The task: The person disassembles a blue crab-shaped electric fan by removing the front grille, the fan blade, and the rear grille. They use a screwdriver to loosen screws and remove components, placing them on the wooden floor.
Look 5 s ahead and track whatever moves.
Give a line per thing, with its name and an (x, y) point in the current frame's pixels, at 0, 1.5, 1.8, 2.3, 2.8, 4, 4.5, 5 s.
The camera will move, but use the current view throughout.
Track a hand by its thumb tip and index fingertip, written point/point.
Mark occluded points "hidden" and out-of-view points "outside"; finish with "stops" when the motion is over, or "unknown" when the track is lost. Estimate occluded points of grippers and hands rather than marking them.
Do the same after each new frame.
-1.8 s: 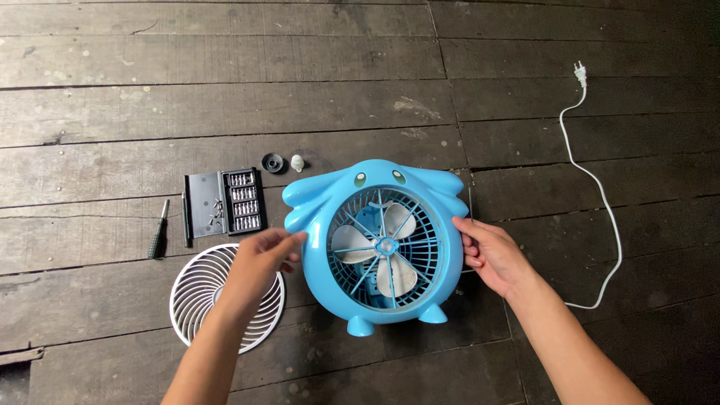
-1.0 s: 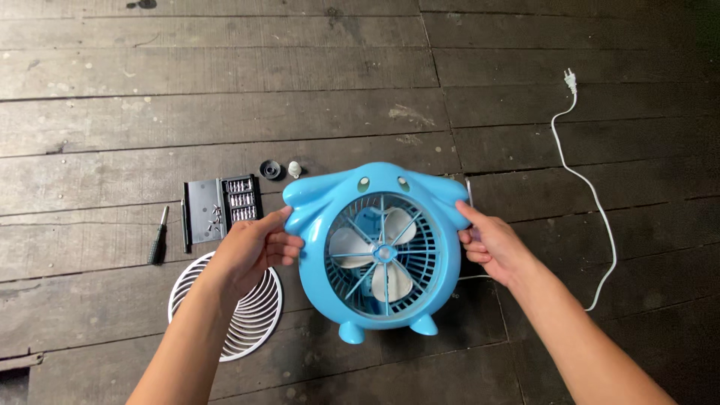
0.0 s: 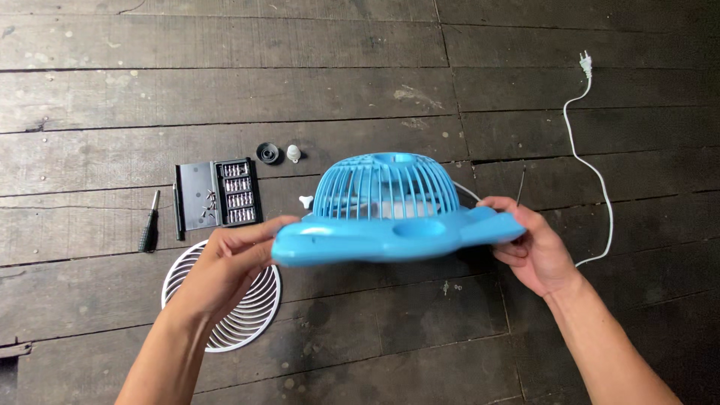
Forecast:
blue crab-shaped electric fan: (391, 216) (379, 266) (377, 266) (371, 270) (370, 271) (375, 267) stops
purple-handled screwdriver: (516, 214) (482, 273) (480, 273) (477, 270) (535, 274) (453, 201) (440, 199) (438, 200)
left hand: (277, 246)/(296, 222) (301, 310)/(310, 291) (301, 309)/(310, 289) (302, 305)/(305, 286) (302, 290)/(291, 282) (342, 274)/(312, 228) (347, 277)/(315, 231) (348, 277)/(316, 234)
right hand: (519, 209)/(483, 208) (453, 293)/(452, 273) (452, 293)/(449, 273) (450, 285)/(448, 268) (525, 277)/(529, 263) (455, 206)/(460, 191) (440, 206)/(443, 188) (431, 203)/(441, 190)

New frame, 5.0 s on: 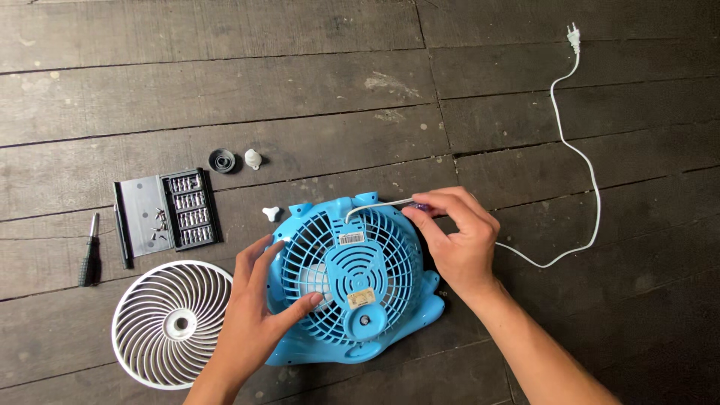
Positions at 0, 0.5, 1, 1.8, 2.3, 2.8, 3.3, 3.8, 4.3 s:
left hand: (318, 298)/(279, 245) (317, 298)/(276, 244) (320, 269)/(289, 218) (378, 217)/(368, 180) (379, 219)/(374, 185) (409, 217)/(435, 189) (422, 213)/(438, 191) (424, 212)/(414, 201) (429, 216)/(424, 196)
right hand: (409, 209)/(420, 195) (409, 211)/(423, 205) (410, 208)/(427, 199) (415, 210)/(415, 205) (410, 212)/(410, 208) (420, 203)/(433, 183) (418, 205)/(426, 185) (415, 204)/(418, 193) (415, 205)/(412, 193)

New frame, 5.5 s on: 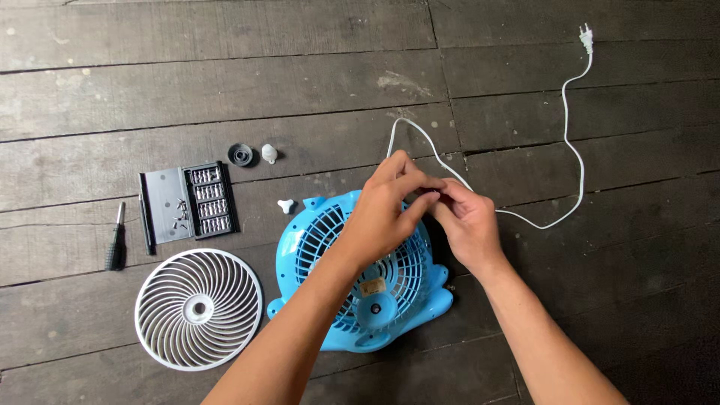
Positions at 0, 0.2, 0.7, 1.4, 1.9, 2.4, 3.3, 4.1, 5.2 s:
purple-handled screwdriver: (433, 194) (436, 195) (425, 176) (468, 178) (471, 191) (486, 198) (418, 191) (411, 184) (412, 182)
small metal screw: hidden hidden hidden (393, 202) (380, 220) (153, 220) hidden hidden hidden
left hand: (434, 199)/(439, 185) (441, 204)/(436, 184) (338, 175)/(338, 166) (392, 223)/(378, 186) (373, 231)/(374, 221) (152, 224)/(148, 215) (375, 190)/(375, 173) (415, 168)/(419, 151) (413, 186)/(419, 168)
right hand: (430, 203)/(424, 186) (431, 201)/(431, 188) (433, 182)/(439, 161) (491, 177)/(504, 148) (501, 190)/(507, 165) (504, 199)/(514, 177) (416, 196)/(419, 177) (410, 191)/(414, 175) (411, 188)/(401, 170)

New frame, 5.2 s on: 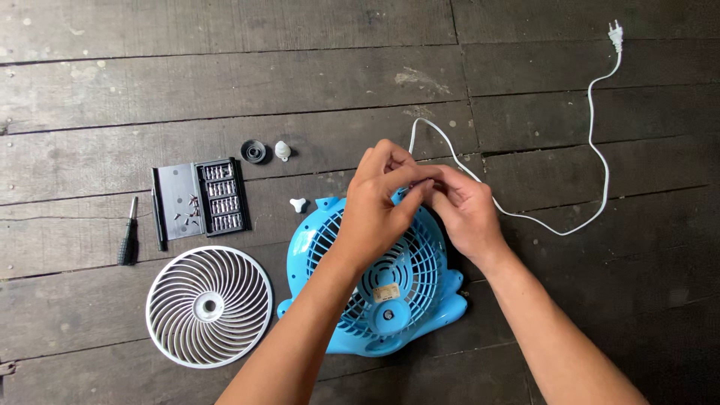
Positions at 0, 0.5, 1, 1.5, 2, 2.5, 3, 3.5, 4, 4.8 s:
left hand: (427, 188)/(434, 170) (429, 187)/(433, 174) (430, 188)/(411, 182) (429, 186)/(416, 178) (430, 185)/(416, 175) (432, 184)/(428, 163) (430, 181)/(418, 166) (428, 181)/(426, 158) (430, 185)/(421, 165) (430, 183)/(421, 173)

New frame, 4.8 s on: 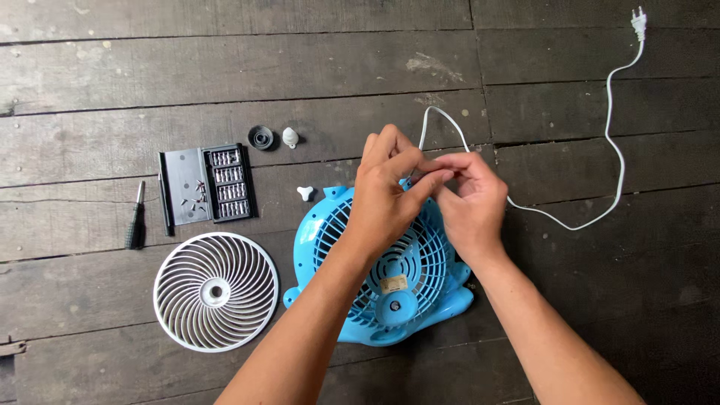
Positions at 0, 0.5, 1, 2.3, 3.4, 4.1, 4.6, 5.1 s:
purple-handled screwdriver: (428, 173) (425, 177) (437, 167) (490, 154) (481, 163) (401, 190) (351, 195) (344, 197)
small metal screw: hidden hidden hidden hidden (427, 180) (178, 199) hidden hidden
left hand: (442, 176)/(434, 165) (445, 174)/(428, 168) (430, 171)/(433, 155) (426, 181)/(427, 147) (426, 195)/(428, 173) (174, 203)/(170, 192) (262, 212)/(266, 190) (336, 212)/(344, 191)
right hand: (427, 176)/(433, 161) (421, 181)/(429, 160) (430, 173)/(442, 153) (494, 153)/(515, 130) (506, 157)/(507, 145) (394, 200)/(401, 182) (344, 202)/(349, 185) (342, 203)/(339, 187)

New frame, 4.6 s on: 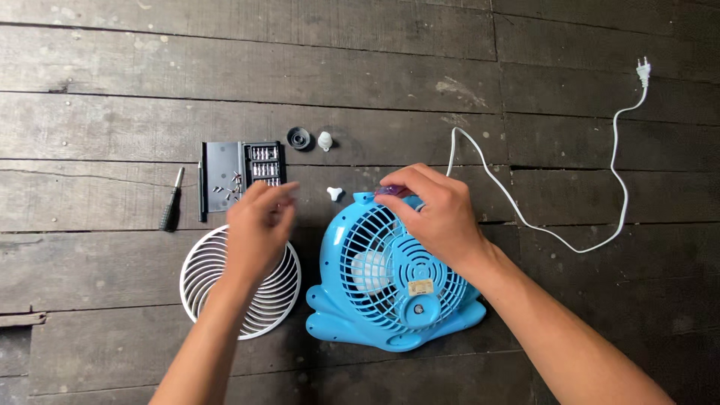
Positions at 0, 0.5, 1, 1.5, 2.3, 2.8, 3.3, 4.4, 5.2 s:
purple-handled screwdriver: (386, 191) (375, 194) (375, 193) (372, 191) (368, 193) (372, 188) (367, 184) (371, 183) (378, 178)
left hand: (292, 205)/(297, 184) (363, 210)/(372, 190) (366, 204)/(371, 191) (369, 201)/(370, 166) (369, 195)/(363, 165) (365, 201)/(363, 156) (371, 191)/(362, 137) (363, 199)/(366, 148) (371, 200)/(374, 173)
right hand: (379, 197)/(384, 181) (376, 199)/(375, 183) (369, 199)/(385, 187) (367, 197)/(372, 181) (359, 199)/(361, 187) (364, 193)/(367, 178) (367, 195)/(364, 180) (364, 191)/(370, 170) (375, 182)/(378, 167)

